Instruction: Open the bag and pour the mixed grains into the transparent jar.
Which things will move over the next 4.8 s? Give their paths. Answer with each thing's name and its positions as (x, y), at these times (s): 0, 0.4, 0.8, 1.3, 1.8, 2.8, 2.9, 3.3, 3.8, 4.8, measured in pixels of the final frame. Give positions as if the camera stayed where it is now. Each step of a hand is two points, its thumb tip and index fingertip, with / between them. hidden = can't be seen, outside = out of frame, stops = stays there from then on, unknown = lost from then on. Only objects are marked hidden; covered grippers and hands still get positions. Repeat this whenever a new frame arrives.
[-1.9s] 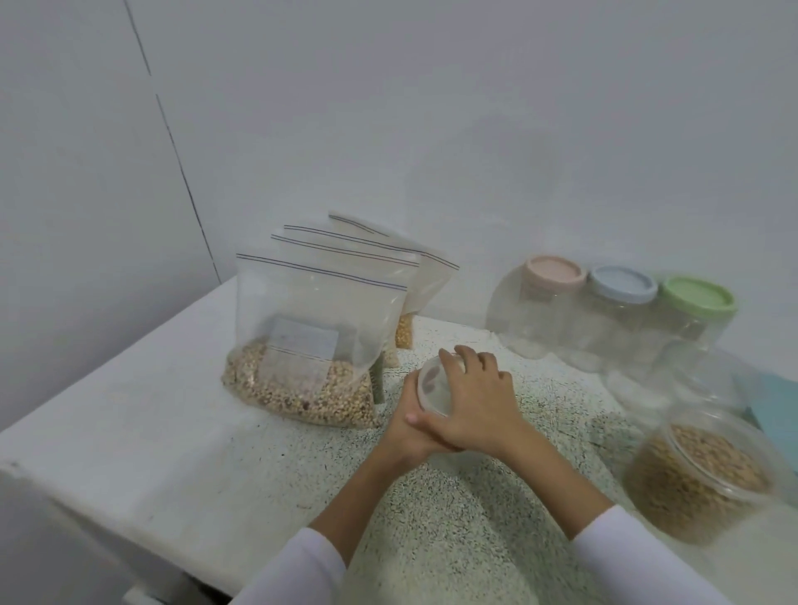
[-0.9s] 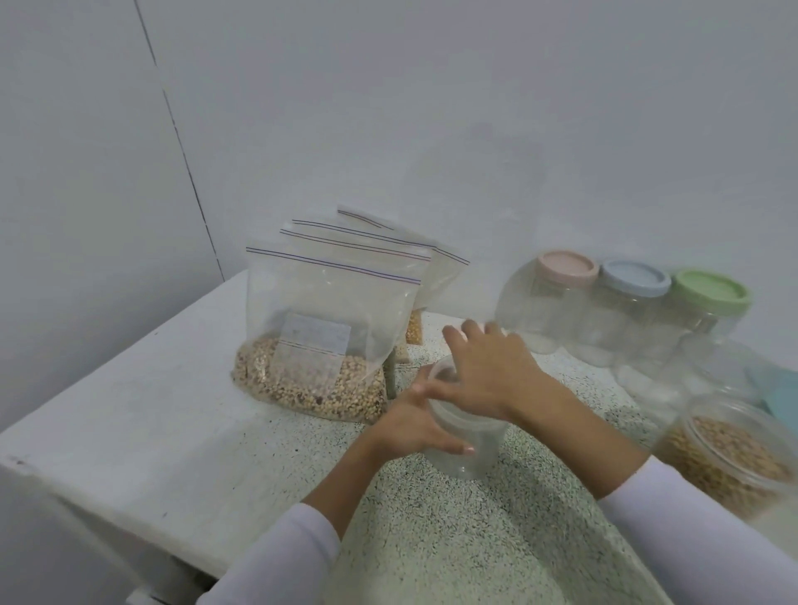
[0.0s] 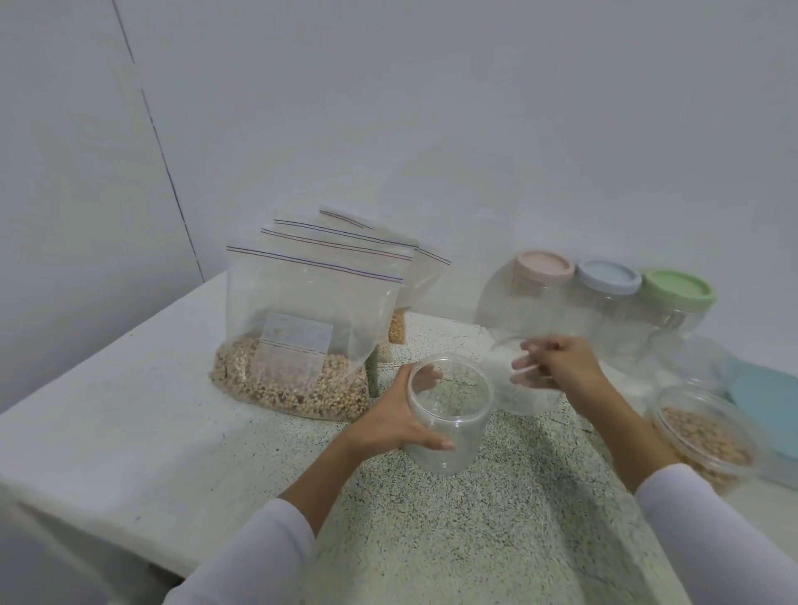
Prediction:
clear round jar lid: (520, 375) (518, 425) (502, 427) stops
zip bag of mixed grains: (304, 333) (304, 333) (304, 333) (298, 332) (263, 340) (282, 366) (284, 369) (267, 359) (253, 394) (243, 400)
left hand: (454, 453)/(435, 372) (457, 455)/(423, 359) (354, 332)/(359, 326) (262, 283)/(279, 304) (236, 246)/(247, 268) (251, 304)/(244, 305) (256, 303)/(257, 306) (222, 260)/(231, 257) (167, 318)/(155, 329) (211, 287)/(220, 282)
right hand: (531, 353)/(521, 350) (520, 393)/(514, 391) (457, 294)/(464, 293) (312, 271)/(318, 279) (219, 282)/(254, 280) (272, 297)/(284, 283) (268, 304)/(271, 301) (246, 264)/(245, 251) (290, 279)/(291, 280) (251, 345)/(264, 341)

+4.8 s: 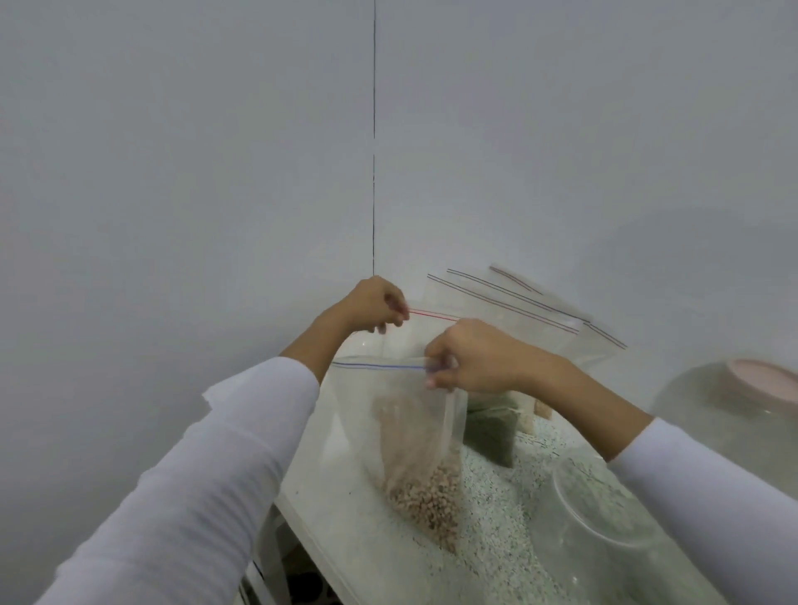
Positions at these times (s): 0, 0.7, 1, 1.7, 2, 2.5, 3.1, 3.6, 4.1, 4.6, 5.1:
zip bag of mixed grains: (409, 429) (425, 400) (423, 405) (425, 405) (441, 378) (443, 296) (456, 295) (470, 290) (482, 287) (487, 285) (527, 302)
left hand: (395, 320)/(403, 318) (348, 311)/(344, 318) (340, 323)/(338, 326) (373, 308)/(366, 313) (360, 291)/(359, 289) (342, 316)/(387, 316) (357, 274)/(376, 283) (364, 261)/(371, 268) (363, 244)/(377, 250) (360, 222)/(380, 231) (382, 207)/(405, 224)
right hand: (421, 381)/(432, 381) (519, 349)/(532, 343) (474, 351)/(490, 345) (385, 338)/(400, 339) (402, 295)/(413, 308) (422, 175)/(432, 198) (488, 199)/(481, 210) (520, 192)/(523, 206) (543, 198)/(542, 210) (573, 222)/(578, 226) (626, 238)/(621, 248)

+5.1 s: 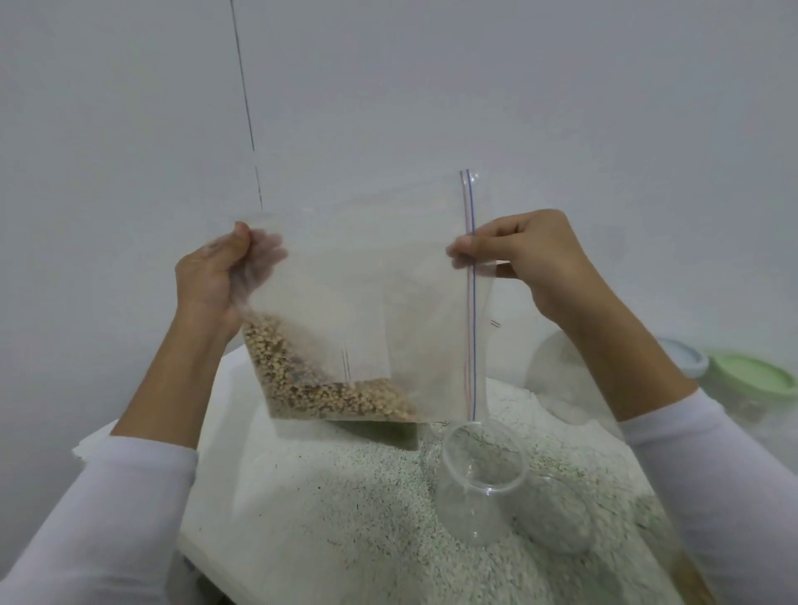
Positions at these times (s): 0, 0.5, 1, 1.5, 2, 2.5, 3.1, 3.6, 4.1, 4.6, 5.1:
zip bag of mixed grains: (368, 306) (387, 331) (396, 335) (401, 336) (404, 340) (405, 343) (399, 342) (393, 341) (395, 334) (397, 341) (398, 333)
left hand: (247, 226)/(270, 242) (274, 229)/(293, 242) (290, 226)/(308, 244) (307, 220)/(321, 242) (315, 220)/(331, 240) (320, 220)/(335, 239) (321, 221)/(336, 240) (314, 212)/(325, 230) (318, 214)/(325, 228) (336, 214)/(343, 229) (331, 209)/(340, 223)
right hand: (456, 241)/(455, 249) (496, 277)/(490, 283) (510, 290)/(503, 293) (520, 295)/(513, 298) (525, 300)/(518, 303) (523, 303)/(522, 308) (505, 296)/(504, 300) (501, 297)/(499, 297) (500, 290)/(501, 293) (496, 304)/(491, 302) (497, 291)/(497, 290)

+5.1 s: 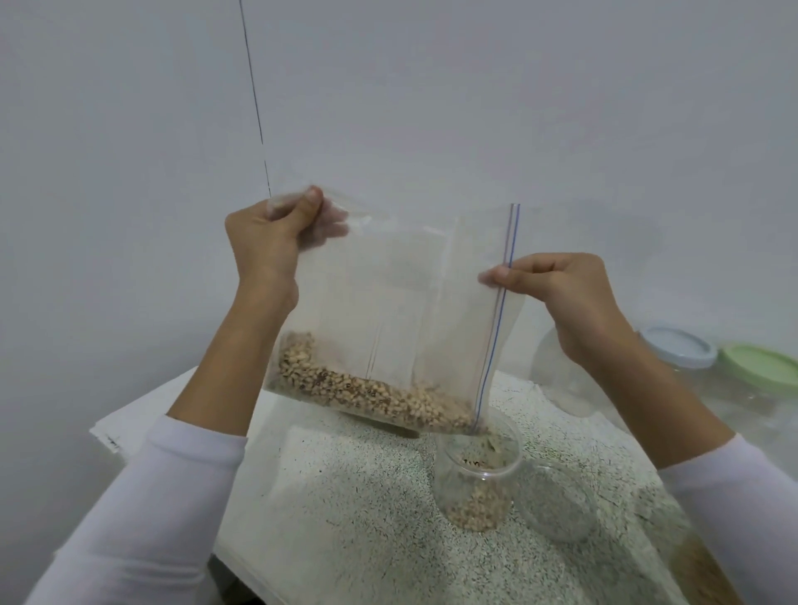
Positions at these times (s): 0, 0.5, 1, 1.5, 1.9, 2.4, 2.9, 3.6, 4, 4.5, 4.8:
zip bag of mixed grains: (388, 313) (381, 307) (371, 309) (377, 307) (379, 308) (374, 311) (373, 310) (377, 307) (377, 310) (383, 311) (377, 306)
left hand: (323, 192)/(331, 205) (317, 185)/(323, 200) (309, 187)/(315, 200) (306, 183)/(313, 194) (311, 183)/(315, 194) (310, 180)/(316, 191) (303, 178)/(309, 187) (309, 178)/(315, 187) (306, 182)/(318, 200) (293, 187)/(316, 210) (304, 178)/(318, 198)
right hand: (487, 272)/(486, 271) (477, 267)/(477, 266) (467, 267)/(466, 266) (480, 260)/(481, 262) (481, 262)/(481, 263) (480, 266)/(479, 265) (479, 266)/(481, 265) (487, 264)/(488, 263) (490, 269)/(490, 270) (503, 267)/(500, 275) (493, 262)/(488, 269)

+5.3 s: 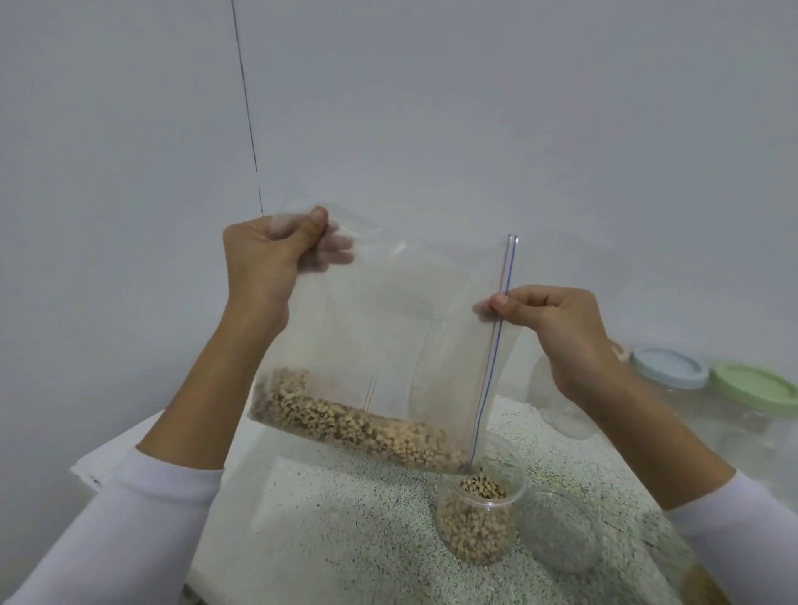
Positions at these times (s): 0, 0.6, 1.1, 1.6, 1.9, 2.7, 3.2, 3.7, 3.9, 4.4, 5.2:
left hand: (322, 208)/(333, 226) (317, 215)/(328, 232) (312, 215)/(324, 231) (294, 206)/(308, 222) (299, 207)/(313, 222) (300, 209)/(313, 228) (298, 206)/(312, 226) (304, 203)/(319, 224) (297, 204)/(311, 225) (300, 205)/(313, 229) (304, 210)/(317, 230)

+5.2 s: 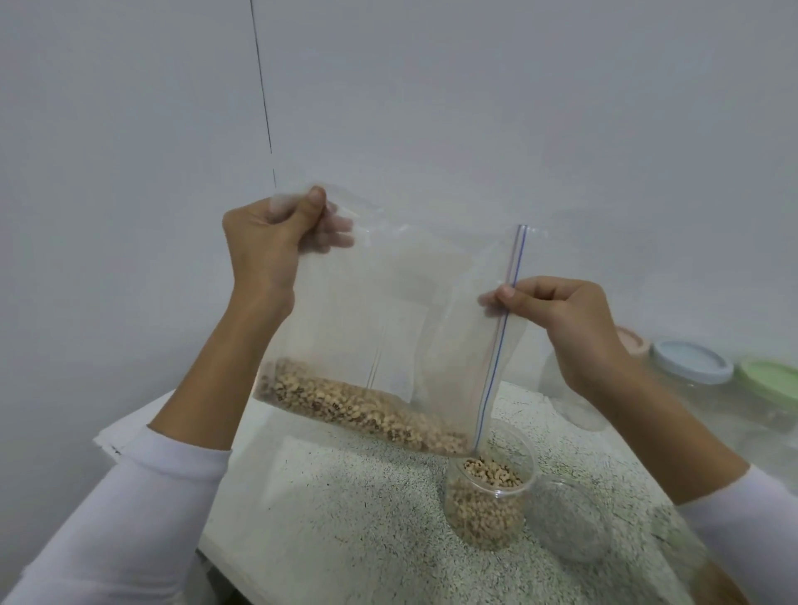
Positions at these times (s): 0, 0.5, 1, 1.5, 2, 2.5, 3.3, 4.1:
zip bag of mixed grains: (387, 321) (388, 322) (387, 314) (381, 313) (381, 314) (387, 314) (397, 311) (403, 312)
left hand: (317, 189)/(330, 210) (323, 188)/(333, 211) (308, 181)/(321, 205) (303, 178)/(316, 202) (308, 176)/(321, 201) (314, 174)/(325, 196) (323, 178)/(334, 202) (340, 183)/(351, 207)
right hand: (499, 285)/(490, 291) (499, 287)/(489, 294) (507, 279)/(496, 285) (504, 278)/(495, 285) (502, 278)/(493, 284) (508, 278)/(501, 285) (519, 278)/(510, 284) (515, 276)/(510, 286)

